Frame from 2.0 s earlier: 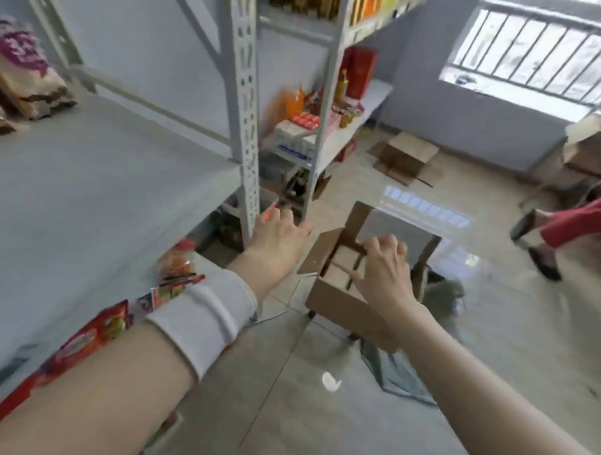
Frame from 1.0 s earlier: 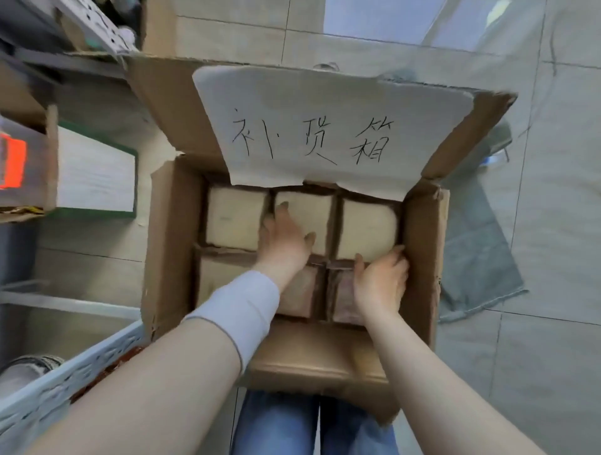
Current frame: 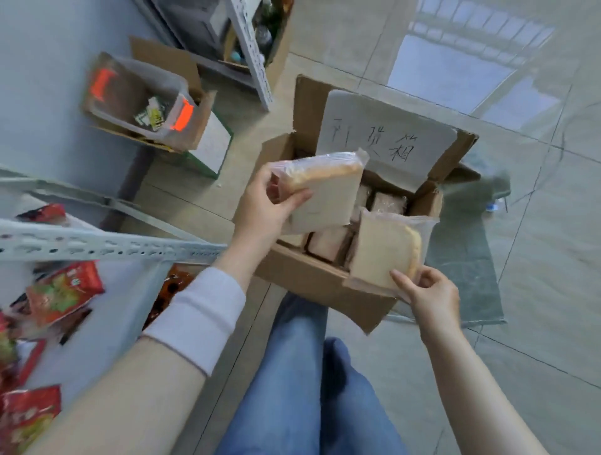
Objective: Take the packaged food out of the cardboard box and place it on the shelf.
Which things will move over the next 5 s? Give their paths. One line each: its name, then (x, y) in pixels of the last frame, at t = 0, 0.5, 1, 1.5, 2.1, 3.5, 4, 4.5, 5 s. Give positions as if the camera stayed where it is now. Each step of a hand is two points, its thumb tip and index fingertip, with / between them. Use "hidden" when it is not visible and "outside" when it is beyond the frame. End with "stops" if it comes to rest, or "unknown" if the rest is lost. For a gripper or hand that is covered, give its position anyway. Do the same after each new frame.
wrapped white bread slice: (309, 181) (309, 181) (309, 181) (309, 181) (309, 181) (309, 181) (321, 189) (299, 203) hidden
wrapped white bread slice with green sticker: (293, 240) (293, 240) (293, 240) (293, 240) (293, 240) (293, 240) (302, 231) (361, 246) outside

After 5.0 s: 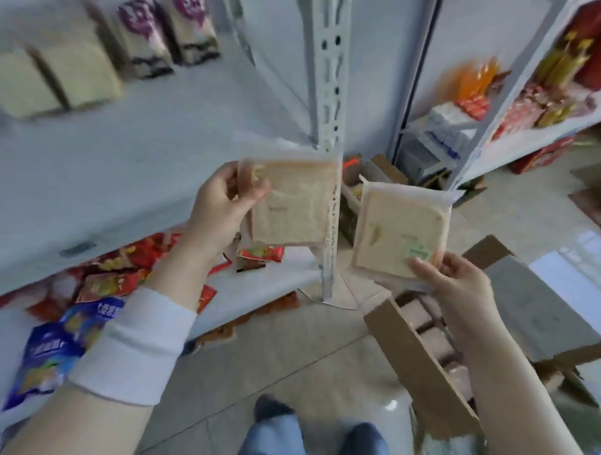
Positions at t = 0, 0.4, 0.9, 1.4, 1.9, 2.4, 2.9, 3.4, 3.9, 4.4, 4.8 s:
wrapped white bread slice: (291, 202) outside (27, 92) stops
wrapped white bread slice with green sticker: (401, 235) (132, 135) (103, 86) (109, 87) stops
wrapped purple marbled bread slice: (467, 332) (467, 332) (467, 332) (467, 332) (467, 332) (467, 332) (467, 332) (470, 334) (496, 326) (320, 276) outside
wrapped purple marbled bread slice: (494, 363) (494, 363) (494, 363) (494, 363) (494, 363) (494, 363) (494, 363) (490, 357) (528, 368) (426, 321) (4, 247)
left hand: (268, 184)/(262, 176) outside (8, 88)/outside outside (298, 223)/(317, 207) (449, 349)/(465, 340) (468, 333)/(468, 315) (475, 327)/(465, 305) (488, 325)/(492, 308) (311, 253)/(301, 238) outside
right hand: (410, 260)/(414, 252) (148, 152)/(160, 147) (116, 97)/(129, 91) (124, 109)/(142, 77) (367, 282)/(392, 245) (523, 446)/(540, 431) (486, 366)/(507, 384) (484, 361)/(504, 378) (515, 371)/(527, 383) (431, 349)/(433, 332) (25, 269)/(65, 247)

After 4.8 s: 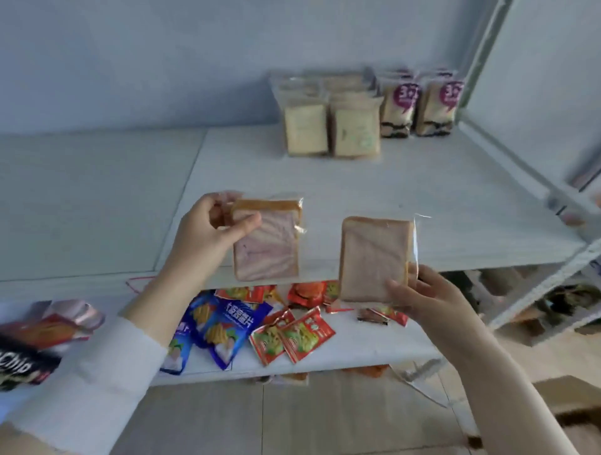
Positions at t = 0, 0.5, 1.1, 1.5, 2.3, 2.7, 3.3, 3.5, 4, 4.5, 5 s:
wrapped purple marbled bread slice: (267, 240) (206, 129) (220, 112) (214, 104) stops
wrapped purple marbled bread slice: (376, 260) (252, 121) (257, 108) (251, 100) stops
wrapped purple marbled bread slice: outside outside outside outside outside outside outside outside outside outside (374, 212)
wrapped purple marbled bread slice: outside outside outside outside outside outside outside outside outside outside (471, 252)
left hand: (260, 215)/(246, 196) (195, 112)/(182, 107) (210, 96)/(196, 93) (211, 129)/(199, 107) (539, 436)/(567, 418) outside outside outside outside outside (372, 196)/(361, 187)
right hand: (385, 284)/(386, 271) (252, 136)/(268, 133) (257, 119)/(274, 116) (246, 142)/(260, 120) outside outside outside outside outside outside (486, 278)/(486, 276)

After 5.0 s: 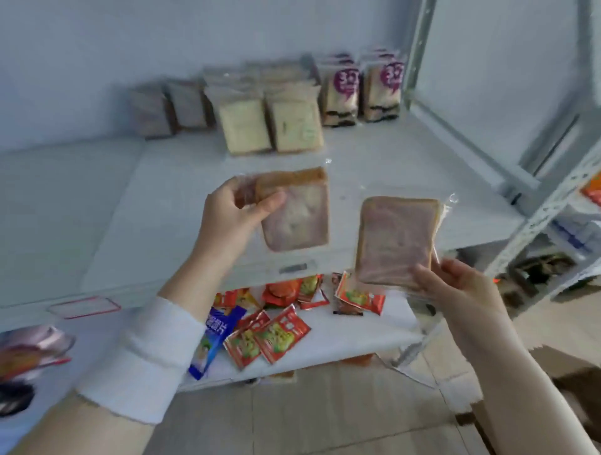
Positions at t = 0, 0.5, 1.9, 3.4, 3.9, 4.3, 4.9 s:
wrapped purple marbled bread slice: (294, 210) (147, 145) hidden hidden hidden hidden hidden
wrapped purple marbled bread slice: (397, 242) (192, 138) hidden hidden hidden hidden hidden
wrapped purple marbled bread slice: hidden hidden hidden (565, 416) outside outside (238, 222)
wrapped purple marbled bread slice: hidden hidden hidden (592, 454) outside outside (378, 254)
left hand: (285, 195)/(274, 186) (130, 132)/(124, 129) (378, 277)/(392, 251) (579, 419)/(568, 384) outside outside (226, 208)/(212, 207)
right hand: (411, 268)/(410, 266) (199, 148)/(200, 146) (435, 329)/(468, 304) outside outside outside (384, 283)/(387, 279)

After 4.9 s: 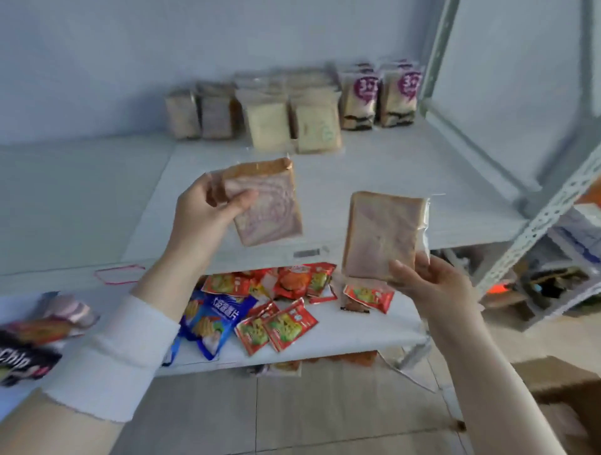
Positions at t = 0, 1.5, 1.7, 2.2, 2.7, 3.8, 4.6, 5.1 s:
wrapped purple marbled bread slice: (266, 203) (181, 122) stops
wrapped purple marbled bread slice: (384, 237) (219, 120) stops
wrapped purple marbled bread slice: (555, 433) (555, 433) (555, 433) (555, 433) (555, 433) (584, 436) (386, 226) (168, 166)
wrapped purple marbled bread slice: outside outside outside outside outside outside (509, 269) (232, 159)
left hand: (257, 190)/(246, 188) (227, 177)/(232, 152) (313, 214)/(324, 189) (554, 449)/(579, 436) (585, 445)/(590, 432) (600, 437)/(593, 416) (386, 212)/(370, 207) (154, 149)/(142, 146)
right hand: (388, 264)/(391, 262) (256, 191)/(269, 167) (352, 248)/(375, 223) outside outside outside (513, 295)/(511, 291) (231, 168)/(243, 166)

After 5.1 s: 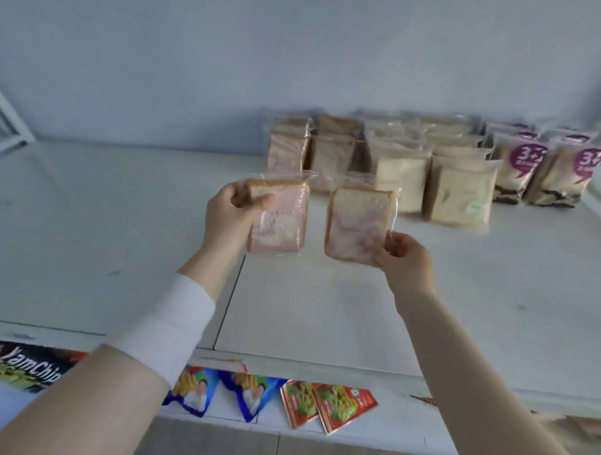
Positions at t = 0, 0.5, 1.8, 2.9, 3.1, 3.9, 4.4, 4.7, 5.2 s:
wrapped purple marbled bread slice: (278, 217) (288, 178) hidden hidden hidden hidden hidden (285, 159) (285, 159)
wrapped purple marbled bread slice: (360, 224) (331, 182) hidden hidden hidden hidden (333, 171) stops
wrapped purple marbled bread slice: hidden hidden hidden outside outside outside outside (331, 229) (286, 190)
wrapped purple marbled bread slice: outside outside outside outside outside outside outside (446, 294) (339, 200)
left hand: (272, 198)/(258, 191) (284, 163)/(269, 158) outside outside outside outside outside (311, 208)/(306, 206) (275, 177)/(264, 171)
right hand: (362, 240)/(372, 235) (339, 195)/(356, 190) outside outside outside outside outside (451, 331)/(458, 319) (342, 211)/(355, 208)

